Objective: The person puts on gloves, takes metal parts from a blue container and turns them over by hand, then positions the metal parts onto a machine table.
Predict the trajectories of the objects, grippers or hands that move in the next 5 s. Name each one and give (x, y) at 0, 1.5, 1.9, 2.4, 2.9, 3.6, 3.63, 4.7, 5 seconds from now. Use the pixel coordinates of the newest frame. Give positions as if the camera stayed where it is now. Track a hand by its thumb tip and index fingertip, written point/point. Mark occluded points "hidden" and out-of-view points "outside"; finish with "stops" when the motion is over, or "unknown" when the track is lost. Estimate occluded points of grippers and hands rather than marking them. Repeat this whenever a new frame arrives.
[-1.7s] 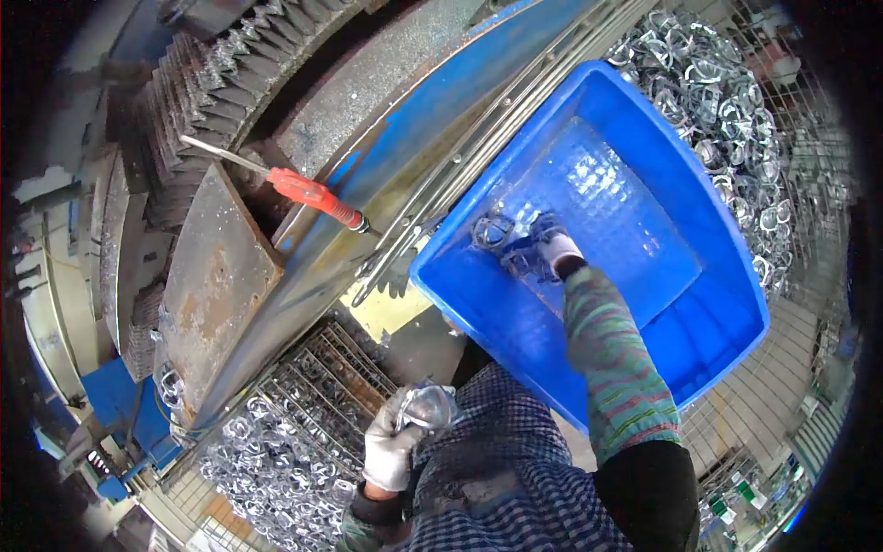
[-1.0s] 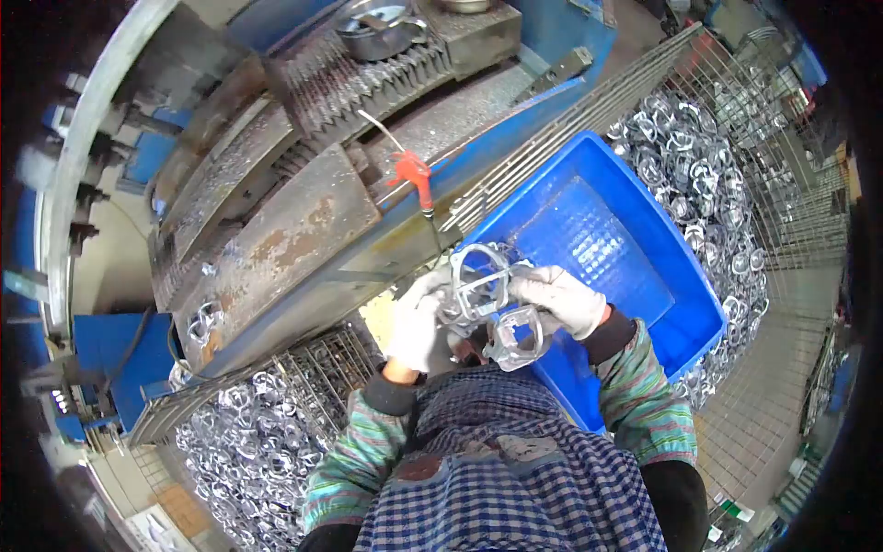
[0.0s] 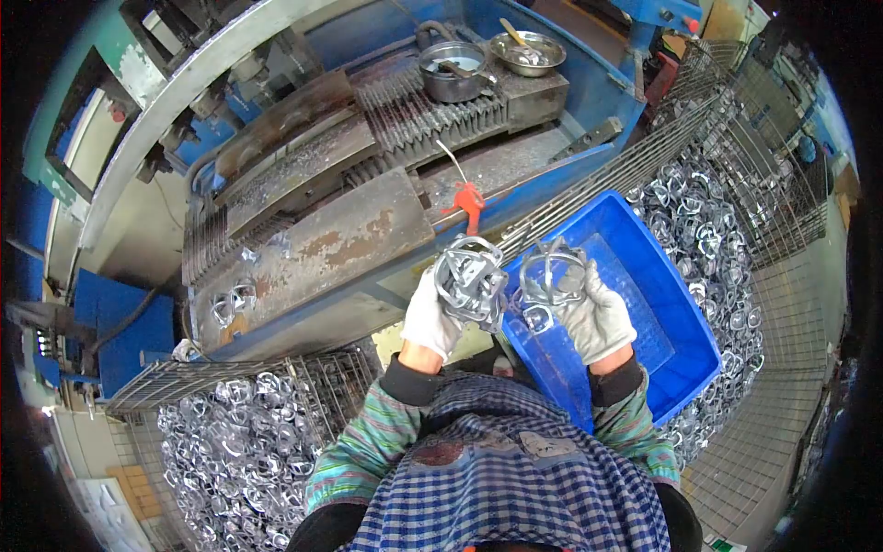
bunch of silver metal brackets: (470, 280) (459, 302) (537, 316) (625, 395) (695, 430) hidden hidden hidden hidden
small bunch of silver metal brackets: (549, 284) (538, 292) (570, 320) (628, 409) (693, 436) hidden hidden hidden hidden
silver metal bracket: hidden hidden hidden hidden hidden (560, 307) (560, 307) (529, 300) (543, 304)
silver metal bracket: hidden hidden hidden hidden hidden (550, 289) (550, 289) (531, 291) (546, 295)
left hand: (438, 262)/(462, 254) (424, 289)/(446, 273) (518, 301)/(532, 280) (635, 362)/(636, 357) (624, 367)/(627, 359) (513, 367)/(514, 359) (512, 369)/(512, 360) (479, 380)/(479, 369) (500, 359)/(501, 355)
right hand: (595, 263)/(576, 252) (590, 281)/(559, 267) (574, 312)/(561, 293) (652, 403)/(637, 378) (706, 439)/(705, 429) (625, 330)/(630, 316) (603, 324)/(607, 310) (519, 295)/(518, 295) (533, 300)/(536, 298)

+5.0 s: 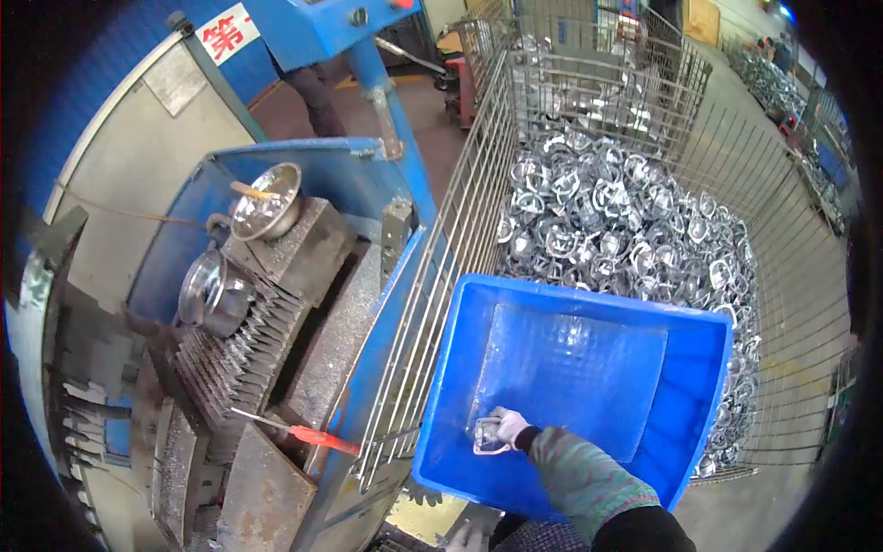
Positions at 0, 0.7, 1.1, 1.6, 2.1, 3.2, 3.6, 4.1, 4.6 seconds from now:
silver metal bracket: (490, 436) outside outside outside outside hidden hidden hidden outside
silver metal bracket: (486, 428) outside outside outside outside hidden hidden hidden outside
left hand: (480, 531)/(480, 521) (414, 535)/(384, 509) outside/(447, 543) outside outside unknown
right hand: (482, 428)/(484, 420) outside (508, 535)/(496, 504) outside/(404, 543) outside outside unknown

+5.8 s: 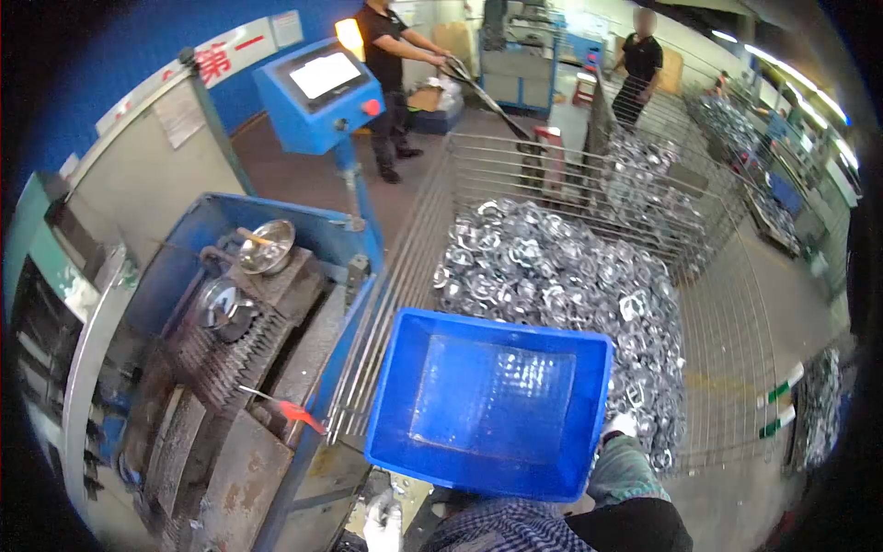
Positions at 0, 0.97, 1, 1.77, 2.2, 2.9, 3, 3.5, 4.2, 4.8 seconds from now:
left hand: (395, 506)/(390, 494) (349, 550)/(344, 539) (347, 551)/(342, 540) outside outside outside outside outside outside outside
right hand: (610, 423)/(616, 417) (437, 507)/(437, 494) (432, 511)/(430, 499) (393, 515)/(392, 513) (393, 515)/(394, 512) (383, 496)/(384, 495) (382, 485)/(383, 484) (372, 484)/(374, 483) (354, 511)/(358, 508) outside/(339, 549)

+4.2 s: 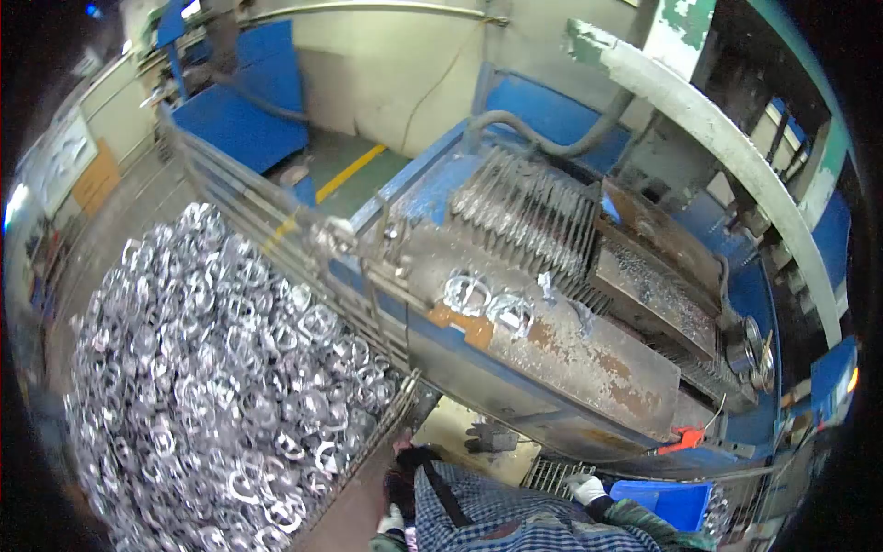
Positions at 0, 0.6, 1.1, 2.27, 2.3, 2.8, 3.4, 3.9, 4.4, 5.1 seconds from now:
silver metal bracket: (512, 313) (512, 313) (512, 313) (512, 313) (512, 313) (512, 313) (512, 313) (512, 313) (512, 313) (542, 328)
left hand: (395, 504)/(390, 518) (379, 485)/(372, 491) (378, 460)/(373, 464) (383, 451)/(372, 449) (383, 451)/(371, 449) (371, 464)/(360, 452) (268, 472)/(253, 458) (253, 424)/(242, 397) (439, 384)/(433, 362) (472, 282)/(484, 268)
right hand: (569, 482)/(566, 481) (509, 461)/(512, 462) (513, 472)/(514, 472) (539, 508)/(540, 501) (538, 508)/(539, 500) (532, 489)/(531, 481) (528, 485)/(526, 478) (526, 475)/(523, 470) (572, 429)/(572, 417) (561, 335)/(558, 313)

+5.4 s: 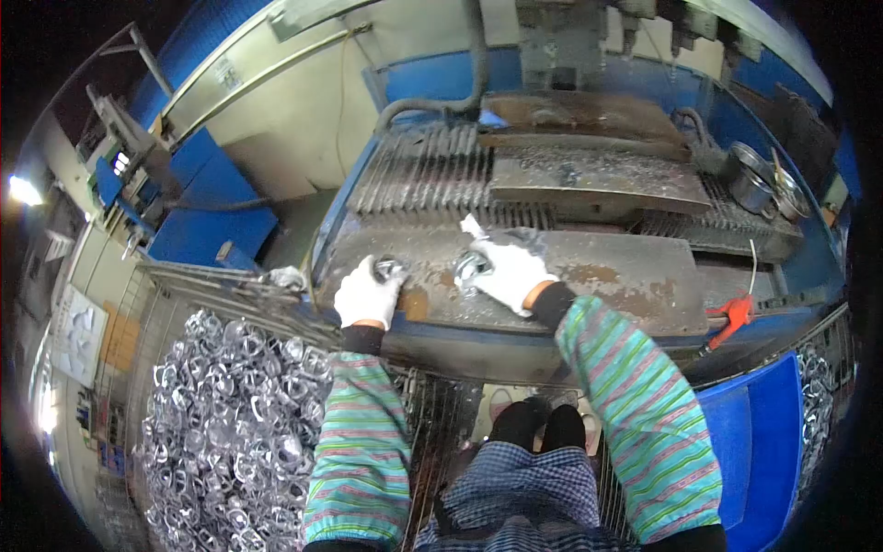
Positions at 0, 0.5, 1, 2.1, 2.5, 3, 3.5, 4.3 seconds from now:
silver metal bracket: (386, 272) (520, 129) (548, 112) stops
silver metal bracket: (473, 270) (556, 304) (597, 304) (636, 238) (643, 239) (660, 219) (629, 111) (626, 115)
left hand: (406, 275)/(370, 260) (525, 133)/(505, 103) (545, 108)/(545, 88) (582, 123)/(571, 91) (657, 264)/(664, 195) (667, 250)/(668, 195) (625, 109)/(621, 84) (619, 109)/(624, 89)
right hand: (477, 277)/(478, 249) (577, 315)/(574, 287) (615, 323)/(618, 294) (659, 253)/(665, 226) (674, 248)/(675, 219) (680, 241)/(685, 216) (692, 260)/(706, 237) (689, 285)/(701, 264)

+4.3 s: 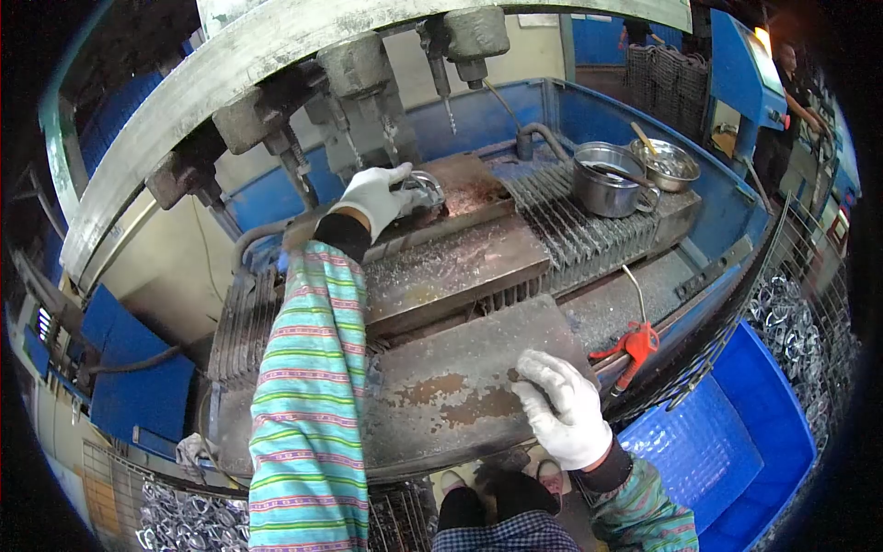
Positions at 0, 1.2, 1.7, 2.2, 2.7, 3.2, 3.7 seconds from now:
left hand: (404, 195)/(407, 166) (406, 204)/(405, 178) (437, 386)/(421, 342) (447, 520)/(435, 498) (439, 528)/(426, 512) (430, 513)/(419, 496) (442, 520)/(432, 503)
right hand: (524, 392)/(528, 367) (502, 406)/(502, 385) (515, 489)/(517, 473) (503, 512)/(502, 492) (662, 237)/(667, 212) (655, 167)/(653, 162) (649, 172)/(649, 168)

